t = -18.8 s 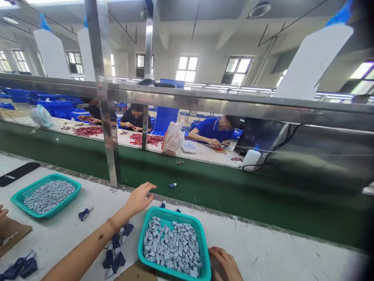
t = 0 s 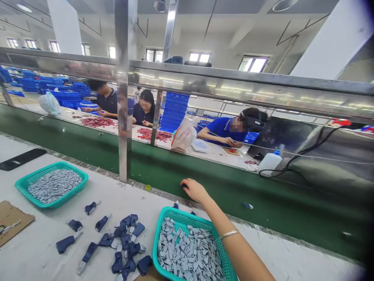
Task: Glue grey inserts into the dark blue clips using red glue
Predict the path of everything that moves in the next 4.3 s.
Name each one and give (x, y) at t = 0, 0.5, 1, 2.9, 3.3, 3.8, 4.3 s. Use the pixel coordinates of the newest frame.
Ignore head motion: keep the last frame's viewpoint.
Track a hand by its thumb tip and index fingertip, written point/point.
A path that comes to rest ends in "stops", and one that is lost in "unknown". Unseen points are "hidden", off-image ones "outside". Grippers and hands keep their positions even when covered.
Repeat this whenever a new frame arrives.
teal basket of grey inserts: (190, 250) (190, 250) (190, 250) (190, 250) (192, 255) (241, 257) outside
dark blue clip: (184, 185) (229, 197) (231, 205) (279, 221) (254, 255) hidden hidden
right hand: (184, 187)/(185, 184) (227, 200)/(228, 196) (225, 204)/(228, 202) (271, 217)/(272, 218) (266, 262)/(260, 264) outside outside

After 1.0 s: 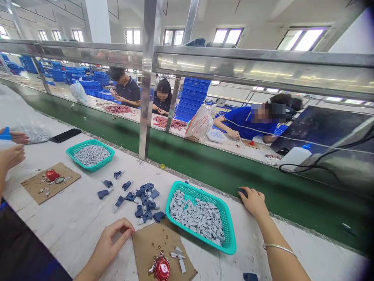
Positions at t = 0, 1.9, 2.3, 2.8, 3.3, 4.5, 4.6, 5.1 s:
teal basket of grey inserts: (199, 216) (199, 216) (200, 217) (242, 220) outside outside stops
dark blue clip: (243, 192) (294, 212) (258, 231) hidden hidden (204, 233) stops
small bunch of dark blue clips: (250, 277) (250, 277) (281, 253) (240, 271) (216, 267) stops
right hand: (236, 190)/(240, 189) (286, 207)/(287, 208) (269, 235)/(263, 237) (230, 268)/(228, 251) (209, 260)/(206, 243) (249, 256)/(246, 259) stops

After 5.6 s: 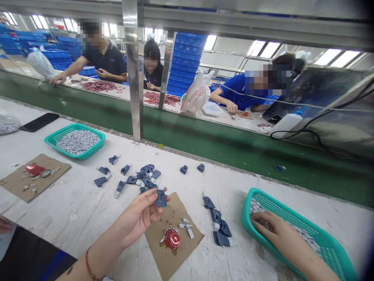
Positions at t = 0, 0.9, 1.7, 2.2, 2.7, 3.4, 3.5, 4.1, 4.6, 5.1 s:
dark blue clip with pale tip: (161, 198) (147, 220) (149, 228) (152, 235) (153, 236) (155, 236) (156, 236) (165, 238) (167, 239) (170, 244)
small grey insert: hidden hidden hidden (198, 252) (190, 249) (175, 238) (173, 236) (180, 238) (173, 242) hidden
left hand: (161, 193)/(163, 189) (149, 218)/(152, 212) (150, 227)/(151, 223) (153, 232)/(154, 229) (153, 236)/(154, 231) (154, 236)/(156, 231) (155, 237)/(157, 231) (164, 241)/(163, 234) (169, 242)/(169, 237) (174, 243)/(173, 239)

